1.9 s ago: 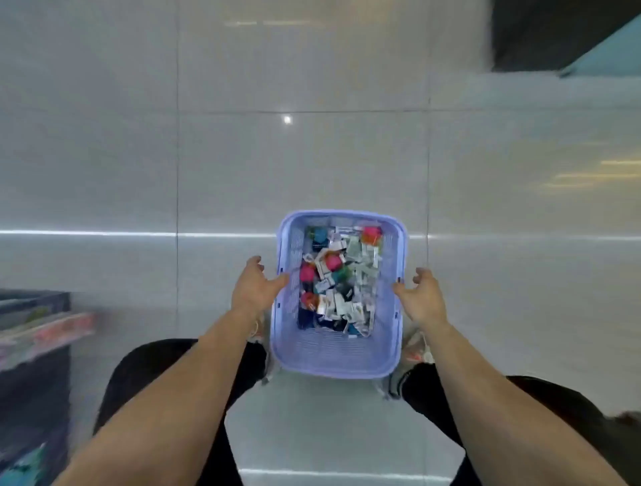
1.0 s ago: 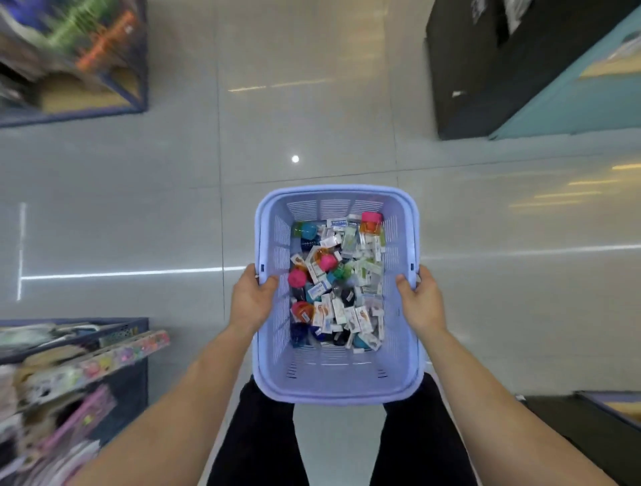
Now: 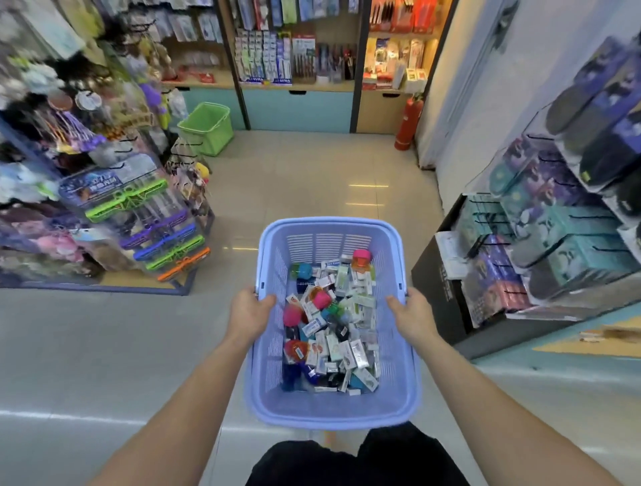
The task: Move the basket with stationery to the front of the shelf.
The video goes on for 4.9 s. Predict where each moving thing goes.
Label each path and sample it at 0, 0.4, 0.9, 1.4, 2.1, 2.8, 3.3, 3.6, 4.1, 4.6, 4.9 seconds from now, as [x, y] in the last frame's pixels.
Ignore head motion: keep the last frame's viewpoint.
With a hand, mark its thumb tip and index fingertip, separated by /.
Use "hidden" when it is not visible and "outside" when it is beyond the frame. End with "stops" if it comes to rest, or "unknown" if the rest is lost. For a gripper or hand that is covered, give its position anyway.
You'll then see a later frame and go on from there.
lavender plastic basket of stationery: [333, 321] [309, 209] [299, 116] [284, 58] [220, 30] [134, 24] [107, 11] [106, 22] [138, 81] [161, 116] [159, 116]
left hand: [272, 294]/[268, 303] [263, 190]/[261, 193] [262, 109]/[260, 111] [253, 59]/[250, 60] [194, 38]/[193, 42] [107, 29]/[106, 30] [80, 12]/[78, 13] [83, 25]/[80, 25] [125, 81]/[122, 82] [147, 115]/[145, 117] [148, 118]/[143, 118]
right hand: [390, 296]/[389, 295] [355, 194]/[356, 196] [332, 107]/[334, 111] [309, 51]/[311, 53] [229, 23]/[231, 21] [148, 17]/[150, 21] [127, 9]/[131, 14] [129, 23]/[132, 26] [159, 82]/[164, 86] [179, 115]/[181, 118] [176, 117]/[180, 116]

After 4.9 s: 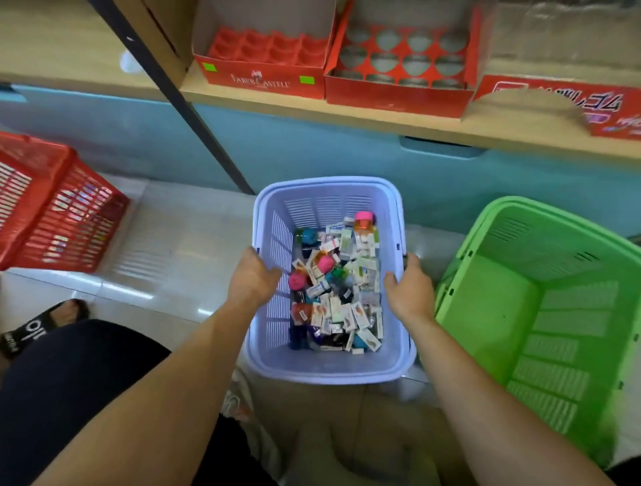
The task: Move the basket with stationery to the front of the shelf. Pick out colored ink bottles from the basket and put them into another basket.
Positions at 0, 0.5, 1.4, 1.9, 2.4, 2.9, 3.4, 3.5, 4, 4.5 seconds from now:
orange bottle with pink cap: [364, 221] [364, 221] [350, 230] [353, 263] [343, 275] [350, 259] [408, 306] [420, 315] [480, 363] [480, 363]
orange bottle with pink cap: [324, 263] [324, 263] [332, 264] [331, 272] [318, 273] [313, 257] [491, 283] [513, 303] [473, 318] [473, 318]
green bottle with blue cap: [335, 276] [335, 276] [335, 276] [335, 276] [332, 274] [336, 253] [525, 291] [528, 317] [494, 304] [494, 304]
black bottle: hidden hidden hidden hidden hidden [309, 273] [486, 302] [509, 324] [480, 350] hidden
left hand: [275, 268]/[257, 256] [353, 293]/[341, 277] [348, 280]/[328, 251] [347, 288]/[332, 255] [322, 273]/[317, 262] [314, 255]/[310, 247] [505, 301]/[514, 279] [526, 322]/[536, 301] [525, 315]/[526, 298] [276, 264]/[271, 238]
right hand: [390, 271]/[401, 256] [381, 249]/[384, 227] [335, 231]/[343, 217] [339, 263]/[341, 250] [328, 285]/[328, 256] [323, 260]/[339, 239] [512, 300]/[542, 290] [517, 326]/[541, 315] [522, 307]/[530, 295] [337, 265]/[339, 251]

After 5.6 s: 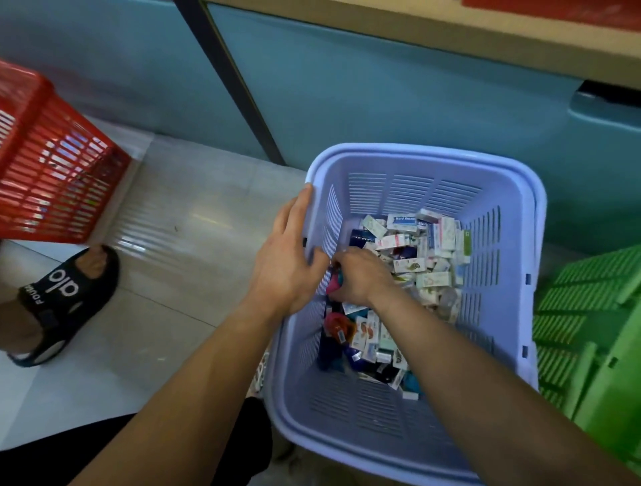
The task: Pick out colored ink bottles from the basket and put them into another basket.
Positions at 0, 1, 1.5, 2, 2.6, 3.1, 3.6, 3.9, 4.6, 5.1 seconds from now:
lavender plastic basket of stationery: [413, 306] [417, 334] stops
green bottle with blue cap: [339, 275] [416, 307] [416, 314] [414, 315] [419, 327] [420, 330] [421, 333] [427, 316] outside [630, 356]
orange bottle with pink cap: [333, 286] [401, 302] [401, 309] [400, 310] [404, 322] [405, 324] [404, 327] [410, 310] outside [640, 388]
pair of dark blue bottles: hidden hidden [373, 255] [399, 262] [406, 274] [409, 283] [409, 285] [397, 264] outside [623, 428]
left hand: [320, 245]/[306, 184] [393, 264]/[370, 240] [399, 272]/[381, 258] [397, 267]/[408, 260] [415, 284]/[412, 273] [416, 300]/[417, 275] [413, 305]/[408, 275] [411, 278]/[392, 247] outside outside
right hand: [328, 294]/[334, 270] [393, 305]/[416, 284] [392, 311]/[416, 290] [391, 312]/[413, 291] [395, 324]/[417, 303] [397, 326]/[420, 305] [397, 332]/[420, 309] [402, 316]/[424, 294] outside outside

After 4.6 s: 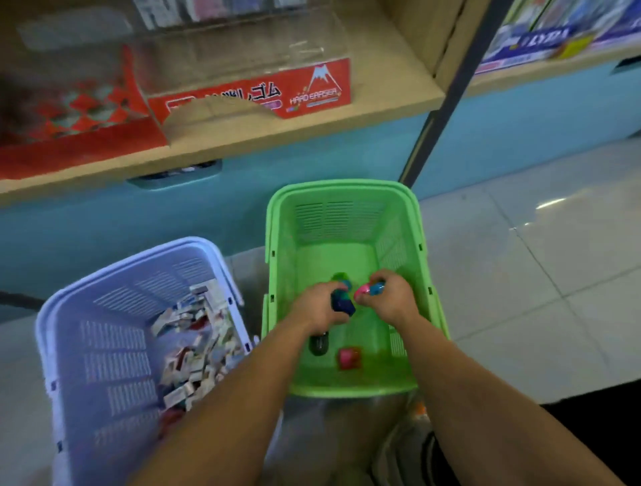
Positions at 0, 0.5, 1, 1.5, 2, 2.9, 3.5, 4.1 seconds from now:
lavender plastic basket of stationery: [150, 356] [150, 356] [150, 356] [187, 360] [192, 349] [192, 349] [165, 363] [165, 363]
green bottle with blue cap: [377, 288] [345, 279] [340, 283] stops
pair of dark blue bottles: [343, 302] [358, 321] stops
orange bottle with pink cap: [173, 421] [173, 421] [173, 421] [165, 417] [186, 378] [187, 375] [139, 336] [141, 340]
green bottle with blue cap: hidden hidden hidden hidden [170, 384] [173, 380] [104, 341] [81, 369]
left hand: [349, 323]/[345, 290] [336, 286]/[336, 272] [86, 391]/[85, 367] [83, 392]/[51, 352] [89, 372]/[61, 333] [93, 368]/[58, 331] [124, 335]/[126, 321] [126, 353]/[123, 340]
right hand: [356, 300]/[370, 283] [344, 287]/[350, 271] [174, 333]/[177, 308] [157, 444]/[165, 406] [183, 393]/[172, 367] [172, 394]/[176, 370] [114, 357]/[108, 327] [136, 362]/[131, 317]

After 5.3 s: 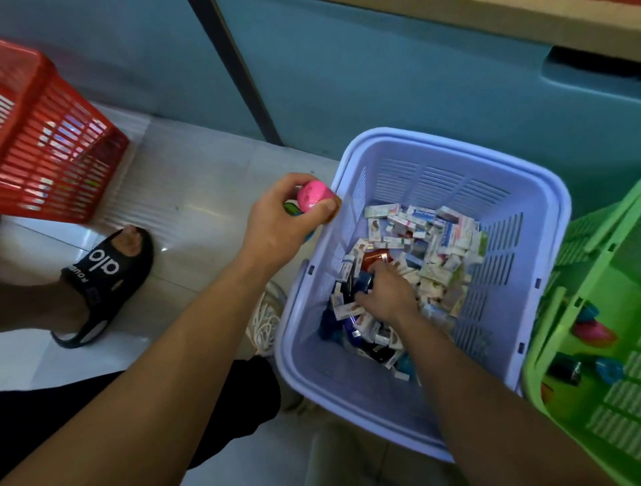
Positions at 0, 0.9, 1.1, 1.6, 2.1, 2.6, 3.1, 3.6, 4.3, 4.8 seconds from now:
orange bottle with pink cap: [317, 197] [343, 208] [415, 219] [610, 336] [556, 359] stops
green bottle with blue cap: [294, 208] [317, 210] [373, 213] [485, 264] [583, 309] stops
black and navy bottles: [364, 283] [383, 263] [486, 266] [625, 344] [568, 338] stops
red bottle: [375, 261] [375, 261] [375, 261] [375, 261] [375, 261] [374, 259] [377, 258] [392, 237] [391, 243] [405, 239]
left hand: [334, 203]/[319, 185] [370, 221]/[350, 197] [457, 246]/[429, 213] outside/[640, 343] outside [390, 285]/[382, 270] [389, 272]/[382, 248] [406, 246]/[405, 234] [409, 247]/[407, 235] [419, 245]/[426, 227]
right hand: [357, 294]/[372, 275] [386, 267]/[389, 247] [504, 269]/[521, 258] outside outside [527, 271]/[536, 239] [499, 257]/[519, 223] [500, 258]/[509, 238] [519, 260]/[537, 226] [514, 261]/[530, 232]

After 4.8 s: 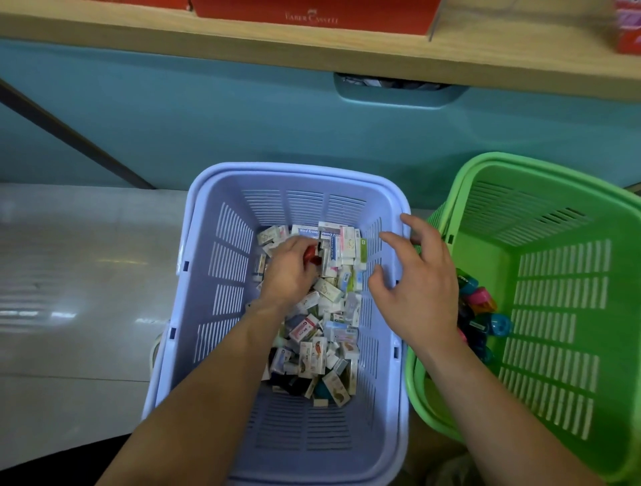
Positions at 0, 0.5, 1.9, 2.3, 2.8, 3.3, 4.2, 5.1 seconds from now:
red bottle: [311, 255] hidden [295, 255] [227, 274] [198, 285] [199, 280] [211, 281] [209, 280]
left hand: [312, 263]/[316, 243] [293, 277]/[297, 267] [311, 277]/[301, 250] [237, 334]/[208, 285] [202, 324]/[164, 294] [207, 317]/[168, 290] [213, 321]/[177, 292] [217, 319]/[179, 289]
right hand: [378, 267]/[385, 236] [377, 269]/[383, 238] [377, 266]/[383, 240] [281, 348]/[274, 313] [253, 343]/[258, 307] [232, 393]/[233, 354] [266, 372]/[266, 338] [274, 367]/[257, 339]

